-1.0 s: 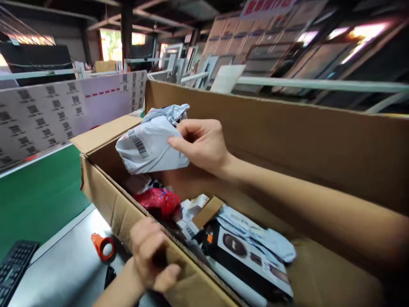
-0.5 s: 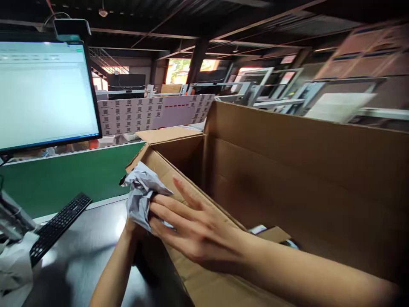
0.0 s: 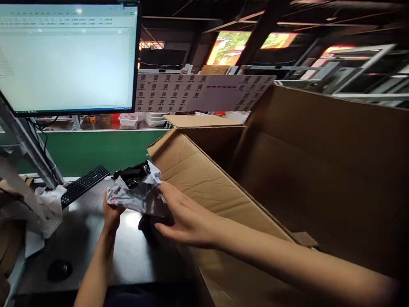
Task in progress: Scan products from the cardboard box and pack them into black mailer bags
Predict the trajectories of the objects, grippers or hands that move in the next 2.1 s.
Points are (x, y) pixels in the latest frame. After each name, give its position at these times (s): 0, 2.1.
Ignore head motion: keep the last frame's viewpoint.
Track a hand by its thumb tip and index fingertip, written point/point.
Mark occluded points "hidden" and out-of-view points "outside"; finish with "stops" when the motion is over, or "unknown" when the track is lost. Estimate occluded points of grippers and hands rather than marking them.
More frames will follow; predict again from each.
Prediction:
grey plastic package with barcode: (135, 191) (101, 237)
left hand: (129, 202)/(118, 191) (96, 236)/(93, 240)
right hand: (157, 220)/(147, 194) (111, 240)/(110, 241)

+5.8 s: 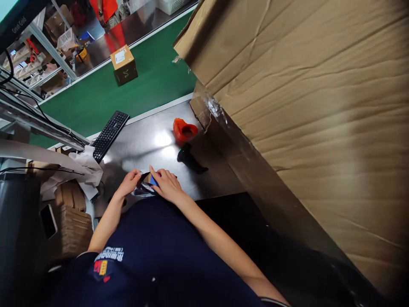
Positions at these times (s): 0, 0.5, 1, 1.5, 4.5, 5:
grey plastic package with barcode: (145, 184) (145, 181) (122, 162) (144, 171) hidden (142, 177)
right hand: (152, 184)/(149, 167) (165, 181)/(166, 181) (138, 161)/(149, 160) (161, 172)/(164, 171) unknown

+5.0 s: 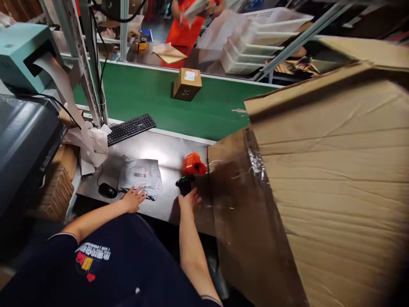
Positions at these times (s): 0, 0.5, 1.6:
black handheld barcode scanner: (185, 186) (156, 188) (185, 195)
left hand: (139, 208)/(146, 197) (141, 213)/(145, 201) (126, 191)/(131, 188)
right hand: (182, 195)/(194, 187) (150, 191)/(153, 198) (178, 195)/(187, 194)

